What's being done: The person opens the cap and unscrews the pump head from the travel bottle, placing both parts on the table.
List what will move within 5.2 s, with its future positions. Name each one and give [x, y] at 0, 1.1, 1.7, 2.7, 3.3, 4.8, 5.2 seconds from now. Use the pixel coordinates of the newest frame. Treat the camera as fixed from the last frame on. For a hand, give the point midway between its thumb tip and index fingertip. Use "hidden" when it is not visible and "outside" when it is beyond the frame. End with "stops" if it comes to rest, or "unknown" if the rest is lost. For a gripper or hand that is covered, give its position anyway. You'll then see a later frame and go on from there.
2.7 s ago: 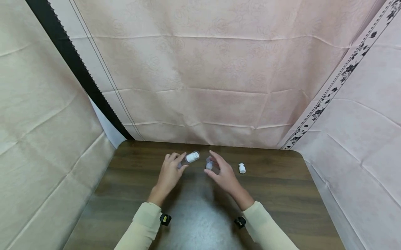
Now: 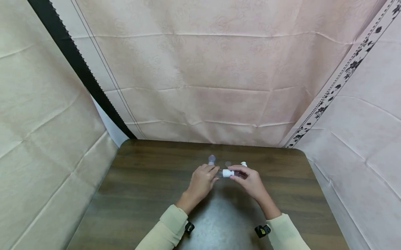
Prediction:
clear travel bottle body: [218, 174] [208, 171] [206, 171] [208, 172] [218, 175] [221, 177] [222, 177]
white pump head: [227, 173] [217, 169] [215, 169] [218, 171] [226, 175] [229, 177] [230, 177]
clear plastic cap: [239, 174] [233, 175] [226, 178] [228, 178] hidden hidden hidden
left hand: [217, 173] [208, 170] [207, 171] [209, 172] [216, 174] [220, 177] [220, 177]

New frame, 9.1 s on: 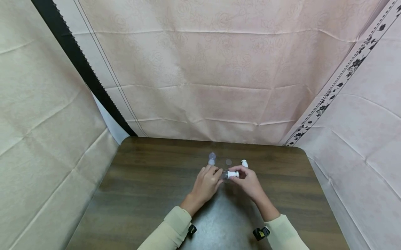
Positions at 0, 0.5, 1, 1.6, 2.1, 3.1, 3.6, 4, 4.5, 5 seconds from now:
clear travel bottle body: [224, 176] [224, 176] [224, 177] [223, 176] [224, 176] [218, 173] [216, 172] [215, 172] stops
white pump head: [232, 174] [232, 174] [232, 176] [233, 175] [234, 174] [244, 171] [247, 175] [247, 177] stops
left hand: [222, 175] [222, 175] [221, 174] [221, 176] [222, 177] [217, 173] [215, 173] [213, 172] stops
right hand: [228, 174] [229, 171] [230, 173] [229, 175] [228, 173] [241, 171] [244, 174] [245, 177] stops

